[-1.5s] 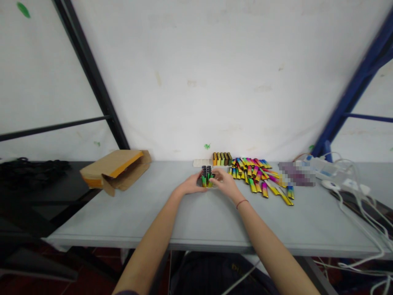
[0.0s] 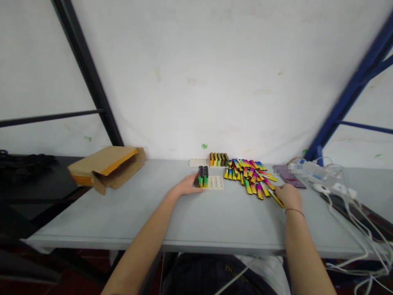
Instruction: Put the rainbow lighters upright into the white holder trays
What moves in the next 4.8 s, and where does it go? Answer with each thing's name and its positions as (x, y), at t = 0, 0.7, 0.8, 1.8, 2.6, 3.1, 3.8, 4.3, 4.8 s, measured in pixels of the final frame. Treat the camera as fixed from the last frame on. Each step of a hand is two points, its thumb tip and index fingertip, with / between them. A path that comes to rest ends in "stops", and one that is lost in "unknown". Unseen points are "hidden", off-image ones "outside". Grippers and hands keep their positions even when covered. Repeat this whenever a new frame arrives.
blue rainbow lighter: (280, 184) (272, 175) (267, 175) (233, 175) (234, 177) (232, 177) (231, 173) (214, 178) (213, 176)
left hand: (204, 191)/(202, 177) (204, 191)/(202, 177) (204, 191)/(203, 178) (204, 190)/(202, 177) (203, 190)/(202, 178) (204, 191)/(202, 177) (205, 194)/(206, 182) stops
right hand: (277, 188)/(280, 193) (267, 177)/(267, 175) (241, 167)/(241, 174) (236, 166)/(230, 178) (233, 174)/(229, 180) (232, 173)/(229, 180) (228, 172)/(228, 174) (217, 177)/(216, 172) (230, 176)/(226, 164)

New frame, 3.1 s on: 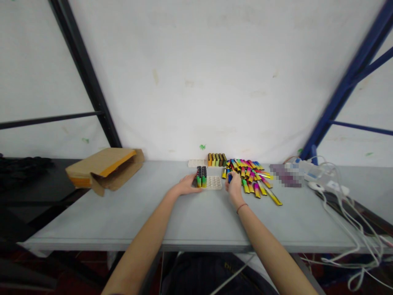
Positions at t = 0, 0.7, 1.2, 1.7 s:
blue rainbow lighter: (230, 177) (229, 173) (212, 177) (211, 176)
left hand: (202, 191)/(201, 177) (203, 193)/(205, 182) stops
right hand: (230, 173)/(226, 180) (225, 172)/(225, 173) (215, 177)/(214, 172) (227, 176)/(223, 164)

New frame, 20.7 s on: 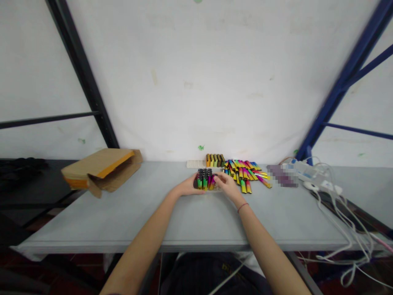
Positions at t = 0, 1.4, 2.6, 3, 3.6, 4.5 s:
pink rainbow lighter: hidden (248, 175) (232, 177) hidden hidden (218, 176)
right hand: (214, 177)/(212, 177) (246, 174)/(247, 172) (230, 177)/(229, 177) unknown

